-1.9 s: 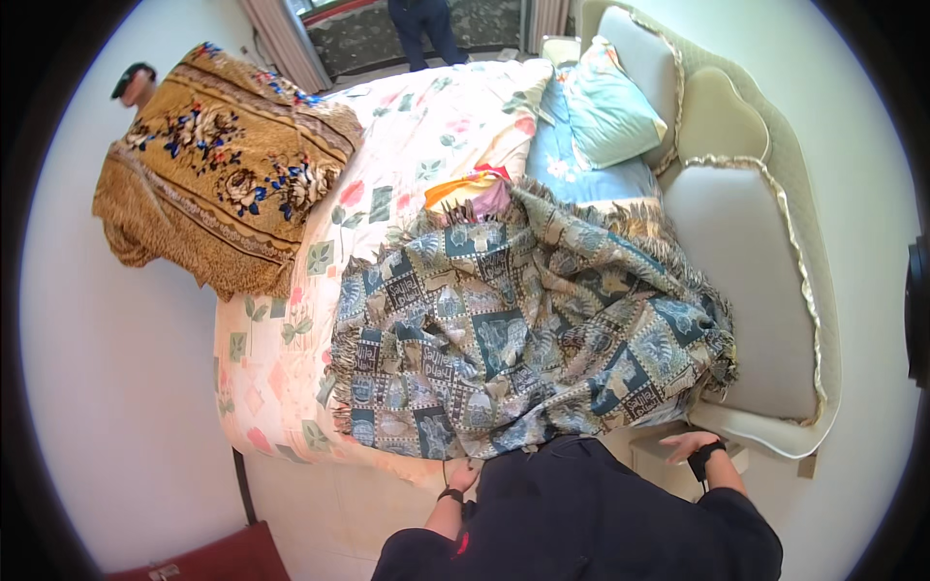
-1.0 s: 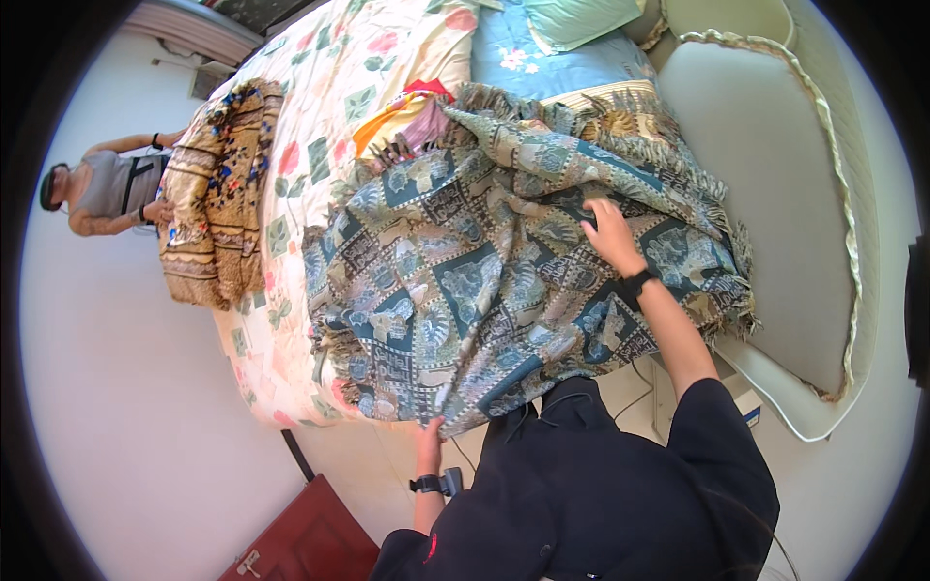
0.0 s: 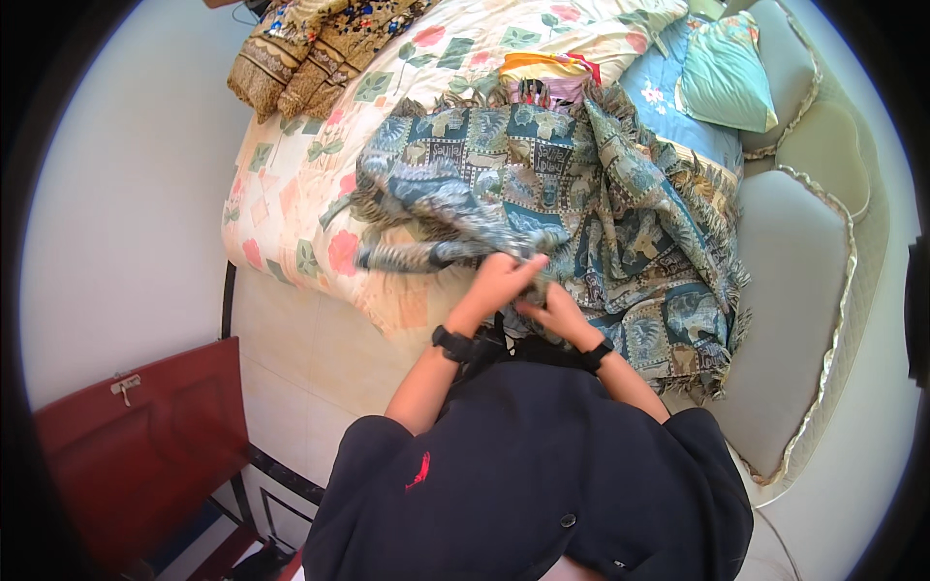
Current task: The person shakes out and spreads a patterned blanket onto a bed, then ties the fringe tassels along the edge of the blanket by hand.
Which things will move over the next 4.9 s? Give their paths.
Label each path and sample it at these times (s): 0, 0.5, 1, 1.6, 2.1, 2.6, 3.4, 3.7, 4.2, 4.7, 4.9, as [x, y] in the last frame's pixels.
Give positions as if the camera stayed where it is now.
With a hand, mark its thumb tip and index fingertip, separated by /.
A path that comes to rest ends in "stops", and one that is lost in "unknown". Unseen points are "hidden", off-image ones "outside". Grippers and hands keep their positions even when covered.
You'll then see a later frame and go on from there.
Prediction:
blue patterned fringed blanket: [559, 218] [559, 210] [543, 206] [561, 213] [552, 226] [552, 222] [588, 196] [591, 244] [558, 243] [619, 163] [567, 170]
left hand: [549, 262]/[533, 267] [457, 245]/[459, 248] [424, 277]/[427, 258] [489, 236]/[494, 219] [462, 315]/[469, 311] [394, 290]/[396, 278] [497, 306]/[496, 282] [516, 282]/[522, 259] [427, 293]/[438, 282] [342, 243]/[345, 215] [339, 281]/[357, 271]
right hand: [529, 281]/[530, 264] [528, 212]/[511, 195] [527, 225]/[519, 212] [518, 261]/[516, 245] [514, 255]/[515, 232] [562, 282]/[556, 288] [627, 284]/[618, 266] [508, 384]/[498, 351] [598, 317]/[580, 306] [848, 172]/[845, 162] [705, 163]/[713, 147]

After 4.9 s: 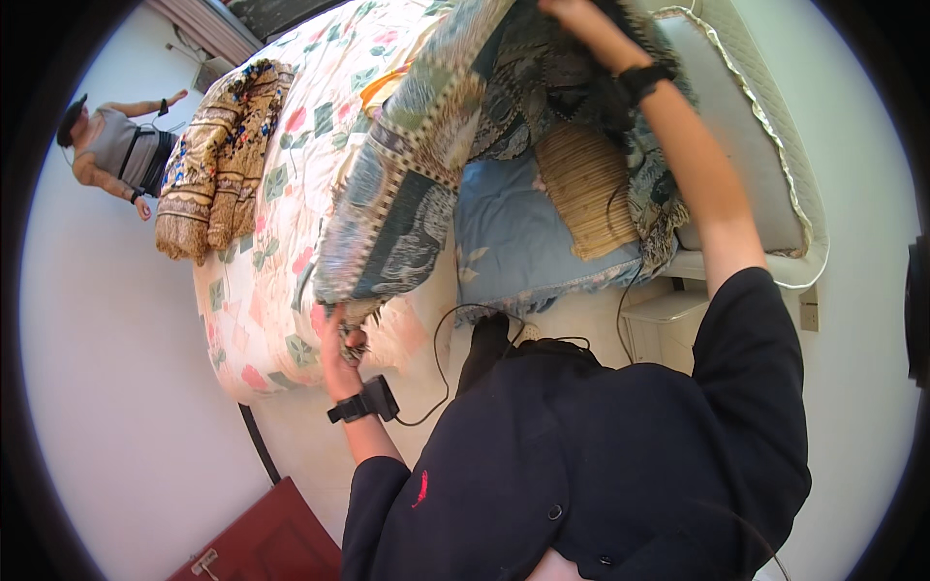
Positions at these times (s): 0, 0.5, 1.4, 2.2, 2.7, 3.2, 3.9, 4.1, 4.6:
blue patterned fringed blanket: [458, 123] [525, 189] [489, 251] [626, 246] [587, 166] outside [457, 143] [392, 163] [373, 110]
left hand: [342, 317]/[353, 302] [435, 320]/[435, 313] [371, 416]/[361, 399] [513, 285]/[511, 290] [439, 26]/[436, 21] unknown
right hand: [532, 36]/[535, 26] [525, 287]/[514, 301] [608, 238]/[591, 237] [875, 338]/[859, 323] [806, 114]/[795, 126] unknown

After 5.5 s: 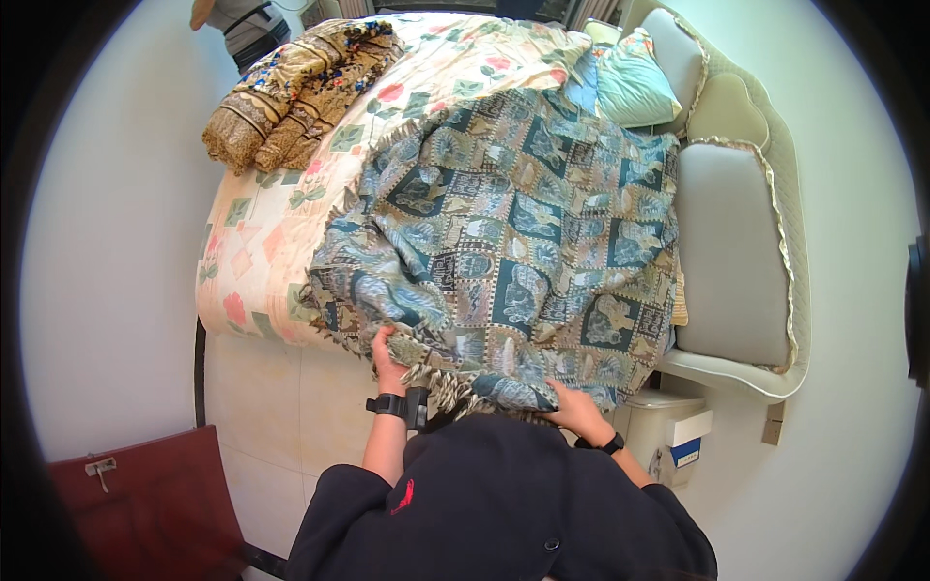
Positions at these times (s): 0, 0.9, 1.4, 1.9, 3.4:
blue patterned fringed blanket: [501, 254] [541, 212] [546, 182] [514, 120] [567, 136]
left hand: [370, 325]/[377, 327] [348, 287]/[356, 281] [368, 229]/[367, 228] [435, 146]/[431, 144] [451, 173]/[466, 181]
right hand: [553, 408]/[553, 388] [611, 327]/[609, 325] [700, 274]/[700, 274] [633, 95]/[630, 80] [656, 208]/[664, 194]

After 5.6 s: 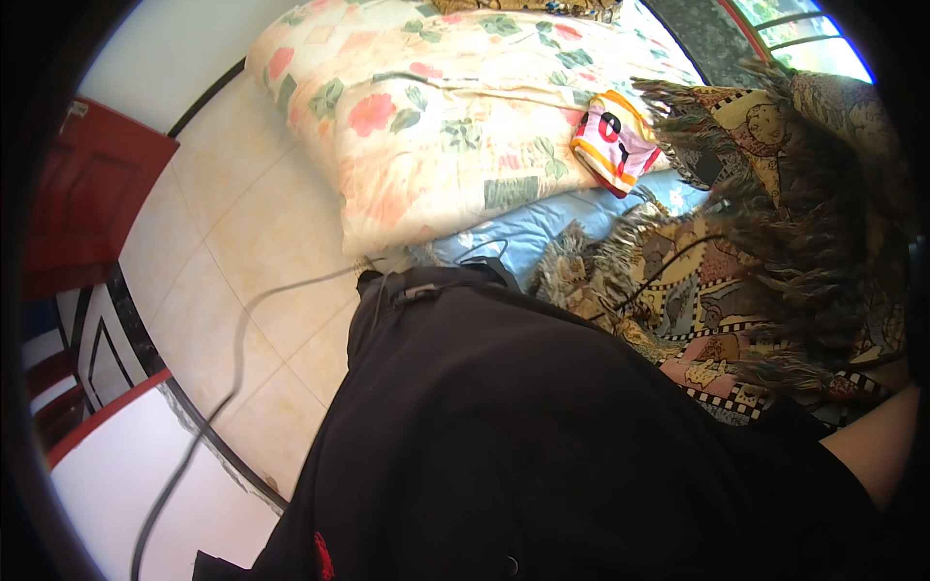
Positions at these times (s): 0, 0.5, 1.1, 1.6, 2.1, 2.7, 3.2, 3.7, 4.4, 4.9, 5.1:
blue patterned fringed blanket: [756, 254] [749, 233] [580, 251] [554, 234] [524, 268] [513, 253] [528, 264] [638, 139] [545, 150] stops
right hand: [768, 198]/[752, 178] [847, 213]/[835, 191] [594, 236]/[590, 240] [510, 140]/[516, 130] [514, 351]/[515, 354] [541, 344]/[554, 348] [511, 332]/[503, 338] unknown

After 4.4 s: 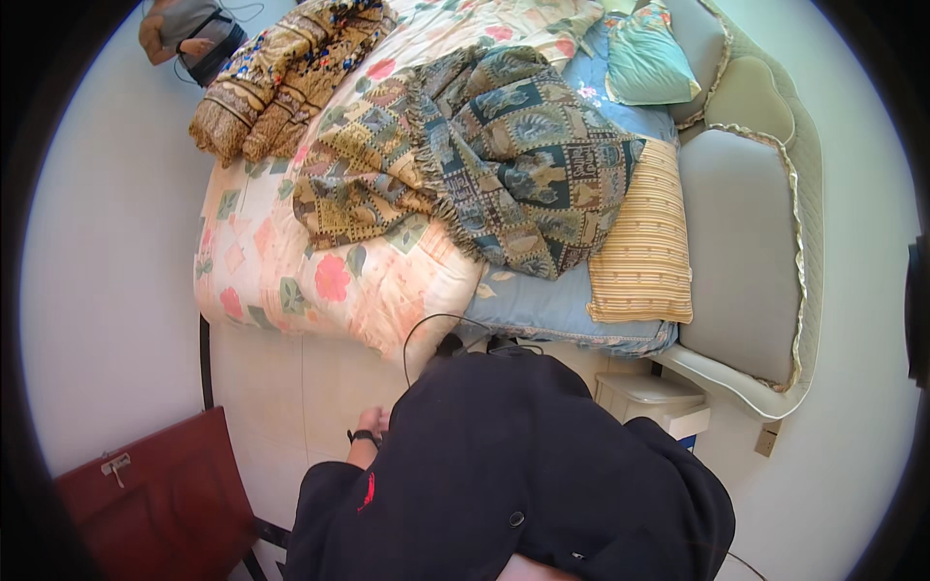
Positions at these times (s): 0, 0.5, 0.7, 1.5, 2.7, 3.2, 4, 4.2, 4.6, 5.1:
blue patterned fringed blanket: [480, 160] [480, 160] [478, 164] [488, 188] [462, 240] [453, 244] [479, 231] [475, 229] [467, 224] [467, 217]
left hand: [385, 386]/[391, 388] [418, 357]/[425, 352] [381, 430]/[385, 429] [400, 202]/[416, 205] [361, 354]/[358, 352] [465, 297]/[491, 273] [400, 311]/[415, 289] [394, 291]/[402, 272] [349, 302]/[344, 298] [365, 307]/[366, 305]
right hand: [588, 406]/[590, 410] [504, 253]/[511, 238] [469, 245]/[486, 223] [442, 371]/[444, 374] [449, 403]/[458, 402] [420, 430]/[429, 432] [437, 397]/[438, 394] [457, 403]/[461, 386] [508, 376]/[537, 380] [518, 389]/[515, 395]

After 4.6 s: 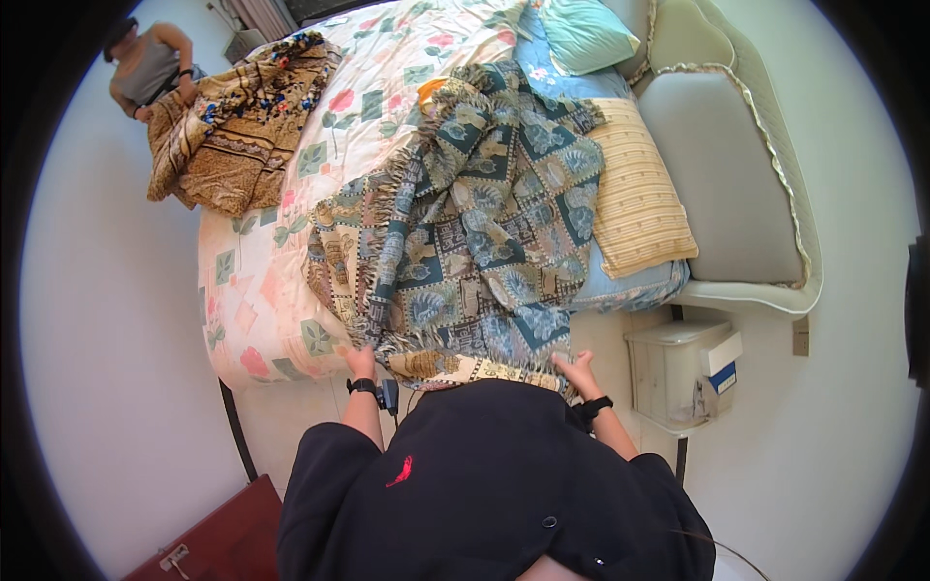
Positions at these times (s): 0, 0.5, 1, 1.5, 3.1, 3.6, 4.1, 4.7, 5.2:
blue patterned fringed blanket: [458, 240] [456, 235] [472, 226] [458, 232] [439, 69] [501, 232] [505, 257] [496, 303] [511, 334]
left hand: [370, 347]/[363, 345] [389, 344]/[389, 342] [367, 318]/[379, 317] [402, 335]/[404, 339] [137, 108]/[116, 109] [388, 389]/[392, 387] [419, 392]/[413, 397] [424, 436]/[417, 443] [454, 481]/[456, 481]
right hand: [549, 364]/[575, 360] [559, 375]/[559, 382] [592, 354]/[594, 363] [569, 373]/[569, 378] unknown

